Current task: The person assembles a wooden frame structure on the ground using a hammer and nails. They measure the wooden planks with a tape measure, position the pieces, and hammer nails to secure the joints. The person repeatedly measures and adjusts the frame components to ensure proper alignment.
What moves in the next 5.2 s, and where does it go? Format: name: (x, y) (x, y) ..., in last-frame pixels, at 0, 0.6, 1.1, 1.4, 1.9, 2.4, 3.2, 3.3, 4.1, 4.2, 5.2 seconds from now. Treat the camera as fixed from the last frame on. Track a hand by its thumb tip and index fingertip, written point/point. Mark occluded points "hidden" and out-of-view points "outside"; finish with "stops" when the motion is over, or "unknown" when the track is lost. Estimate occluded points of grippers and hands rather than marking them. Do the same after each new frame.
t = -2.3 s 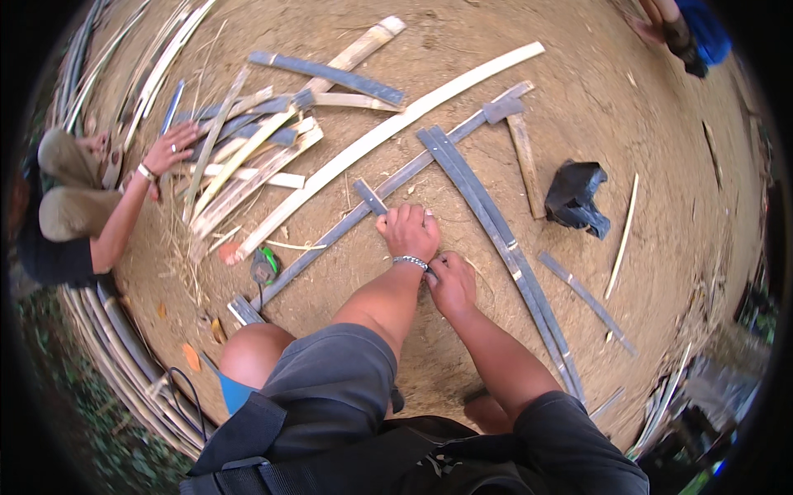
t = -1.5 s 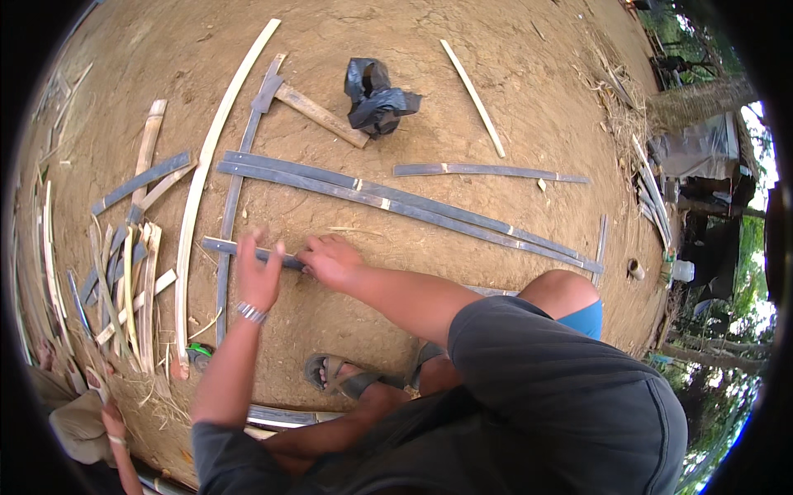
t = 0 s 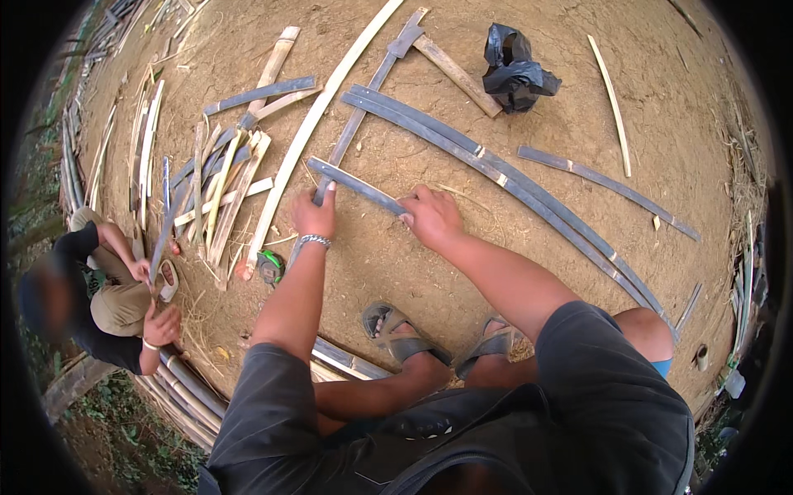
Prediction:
long dark bamboo slat: (465, 241) (479, 277) (465, 253) (472, 252) (466, 244) (463, 241) (463, 242) (462, 241) (461, 241) stops
small bamboo offcut: (657, 223) (657, 223) (616, 196) (575, 174) (360, 165) (357, 167) hidden hidden (366, 172) hidden hidden
left hand: (330, 185)/(312, 190) (318, 176)/(319, 192) (335, 176)/(327, 188) (338, 180)/(330, 193) (346, 175)/(334, 190) (349, 173)/(333, 185) stops
right hand: (407, 220)/(403, 208) (617, 186)/(630, 184) (657, 221)/(665, 213) (571, 184)/(572, 168) (363, 169)/(367, 158) (369, 175)/(364, 159) (368, 174)/(356, 167) (368, 173)/(356, 167) (368, 177)/(359, 162) (370, 199)/(364, 168) (358, 185)/(355, 160)

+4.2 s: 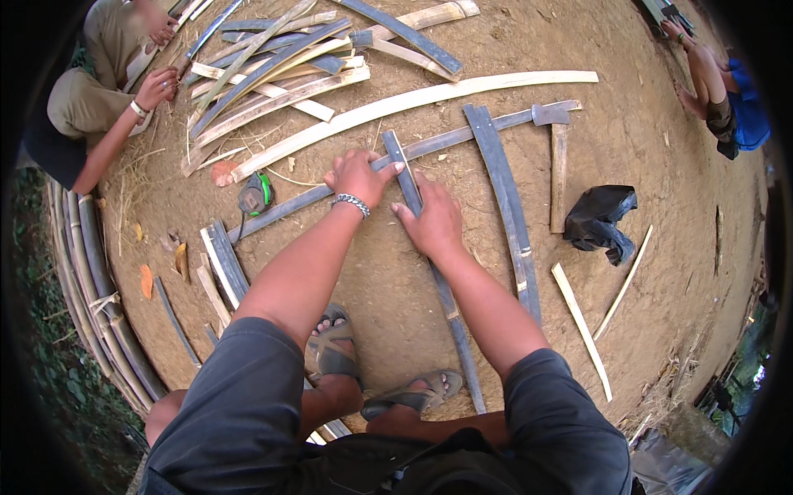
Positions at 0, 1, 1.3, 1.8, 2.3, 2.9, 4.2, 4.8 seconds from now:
hatchet with wooden handle: (559, 161) (559, 161) (559, 161) (559, 161) (559, 161) (559, 161) (537, 153) (392, 80)
left hand: (401, 168)/(374, 163) (401, 170)/(376, 164) (400, 171)/(375, 164) (401, 170)/(374, 166) (399, 171)/(375, 163) (422, 183)/(405, 173) (458, 201)/(446, 203) (452, 202)/(445, 203)
right hand: (401, 205)/(418, 173) (398, 183)/(412, 158) (398, 183)/(412, 158) unknown

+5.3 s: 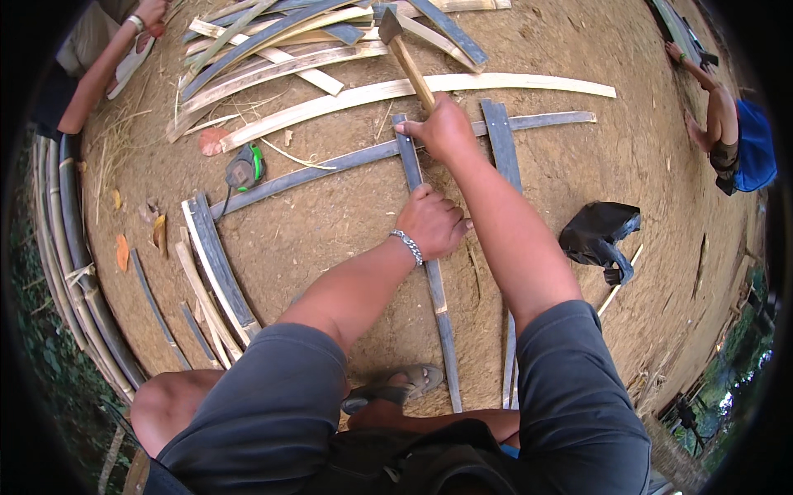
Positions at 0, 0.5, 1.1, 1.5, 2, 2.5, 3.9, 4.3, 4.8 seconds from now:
hatchet with wooden handle: (406, 59) (465, 141) (458, 170) (445, 161) (468, 165) (459, 148) (456, 151) (461, 137) (458, 140)
right hand: (398, 131)/(434, 108) (472, 189)/(476, 163) (475, 207)/(478, 184) (477, 200)/(479, 176) (501, 188)/(502, 170) (495, 168)/(499, 150) (496, 174)/(501, 160) (493, 169)/(500, 157) (489, 175)/(501, 167)

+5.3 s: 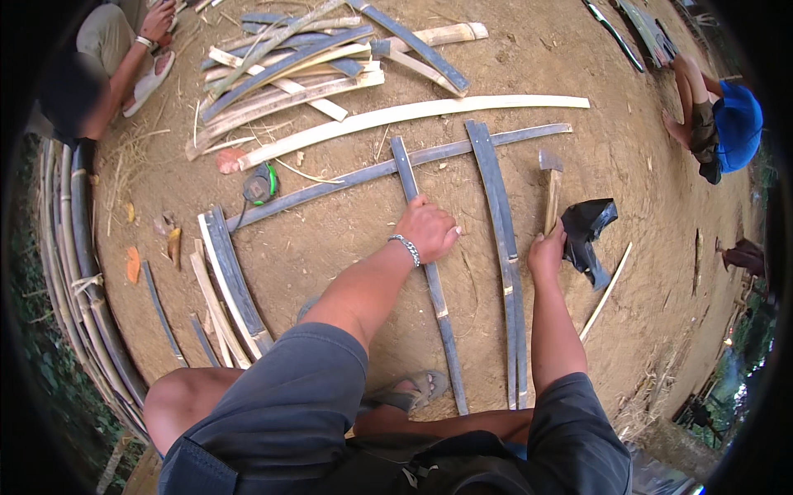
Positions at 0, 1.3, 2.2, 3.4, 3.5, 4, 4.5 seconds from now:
long dark bamboo slat: (440, 307) (440, 307) (455, 335) (439, 298) stops
hatchet with wooden handle: (551, 192) (542, 206) stops
left hand: (456, 230)/(445, 232) (296, 199)/(290, 187) (286, 147)/(292, 132) (256, 190)/(263, 158) (253, 199)/(264, 161) (217, 290)/(200, 270) (239, 320)/(221, 309)
right hand: (539, 234)/(558, 217) (503, 309)/(502, 289) (440, 286)/(443, 280) (524, 293)/(549, 290) (513, 289)/(541, 280) (425, 257)/(438, 223) (436, 254)/(443, 215)

